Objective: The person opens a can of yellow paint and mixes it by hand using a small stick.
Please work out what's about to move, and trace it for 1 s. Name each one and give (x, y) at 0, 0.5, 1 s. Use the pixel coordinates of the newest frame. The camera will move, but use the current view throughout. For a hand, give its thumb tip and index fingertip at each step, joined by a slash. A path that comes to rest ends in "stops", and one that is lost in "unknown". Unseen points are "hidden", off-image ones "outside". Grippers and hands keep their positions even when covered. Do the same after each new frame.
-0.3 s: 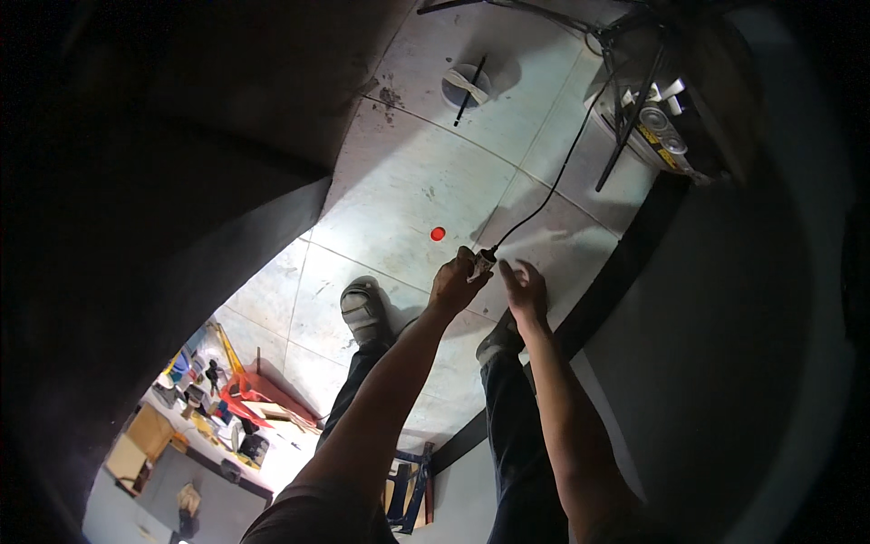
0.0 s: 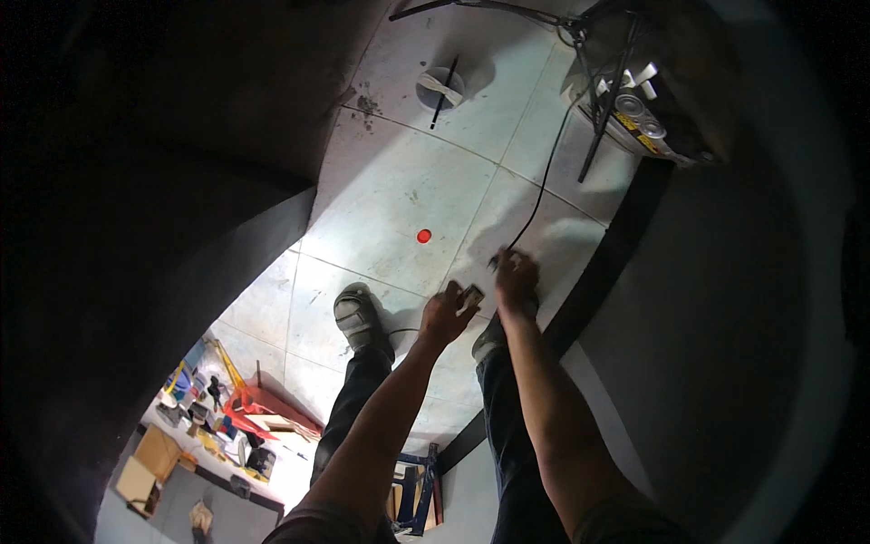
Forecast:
black power plug with cord: (500, 257) (517, 223) (517, 223)
black tripod light stand: (585, 27) (585, 27) outside
left hand: (477, 309)/(460, 294) (475, 383)/(451, 341) (403, 403)/(387, 384)
right hand: (503, 248)/(506, 260) (751, 32)/(737, 12) unknown

